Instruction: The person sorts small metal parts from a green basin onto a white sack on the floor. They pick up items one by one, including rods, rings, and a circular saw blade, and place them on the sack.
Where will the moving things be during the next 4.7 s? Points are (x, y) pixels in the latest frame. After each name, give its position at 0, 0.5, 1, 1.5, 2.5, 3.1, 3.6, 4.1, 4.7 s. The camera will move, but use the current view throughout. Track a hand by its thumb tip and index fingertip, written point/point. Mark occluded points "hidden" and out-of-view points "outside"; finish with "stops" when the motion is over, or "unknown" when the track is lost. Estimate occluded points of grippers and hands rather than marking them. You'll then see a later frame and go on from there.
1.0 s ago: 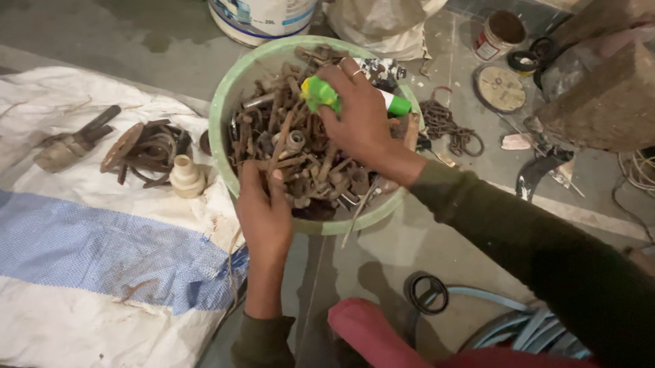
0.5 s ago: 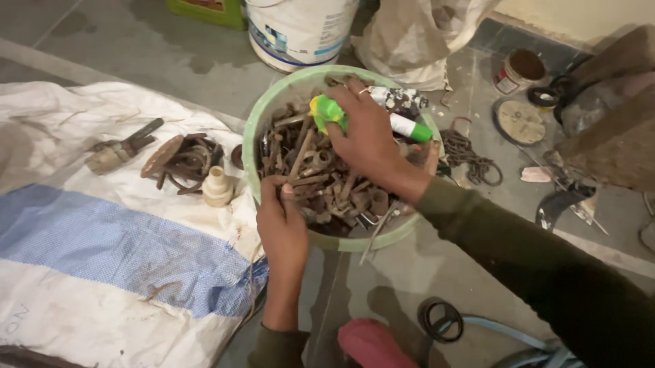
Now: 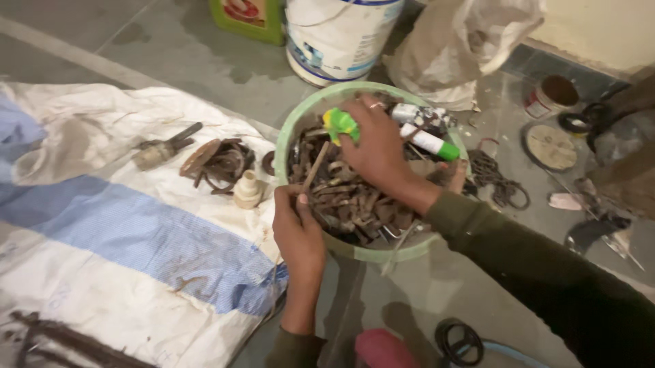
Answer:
green and yellow crumpled cloth: (341, 125) (284, 157) (83, 293) (88, 339) (130, 283) (325, 156) (368, 147) (365, 133) (371, 138)
straight rusty metal rod: (315, 169) (269, 182) (78, 286) (82, 325) (107, 337) stops
left hand: (302, 197)/(304, 195) (257, 213)/(264, 211) (84, 321)/(96, 307) (89, 360)/(85, 362) (130, 304)/(100, 298) (291, 197)/(282, 185) (301, 192)/(295, 191) (286, 187)/(298, 190) (312, 173)/(307, 168)
right hand: (342, 137)/(340, 109) (291, 166)/(279, 139) (86, 313)/(78, 298) (87, 356)/(85, 341) (128, 300)/(131, 287) (312, 153)/(312, 143) (358, 139)/(357, 127) (353, 125)/(353, 117) (360, 133)/(362, 123)

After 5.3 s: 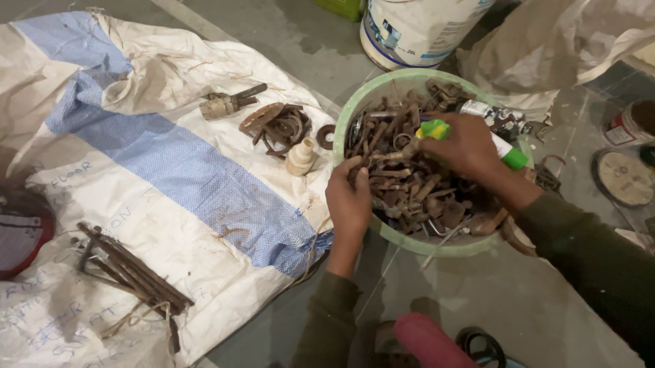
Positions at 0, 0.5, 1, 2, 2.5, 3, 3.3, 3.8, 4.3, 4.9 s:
green and yellow crumpled cloth: (434, 131) (445, 115) (446, 109) (302, 123) (314, 125) (452, 105) (458, 141) (409, 141) (458, 92) (383, 164)
rusty metal tap fitting: (394, 155) (404, 146) (383, 128) (268, 112) stops
left hand: (363, 169)/(356, 160) (373, 169)/(362, 147) (374, 156)/(357, 132) (273, 157)/(254, 142) (300, 160)/(290, 143) (376, 175)/(369, 155) (390, 195)/(385, 169) (393, 201)/(395, 179) (370, 191)/(373, 172) (355, 184)/(355, 165)
right hand: (420, 146)/(427, 121) (428, 131)/(444, 119) (418, 101)/(423, 98) (290, 99)/(294, 108) (300, 108)/(302, 114) (439, 115)/(452, 112) (453, 157)/(456, 143) (407, 158)/(409, 135) (447, 106)/(457, 89) (379, 181)/(400, 165)

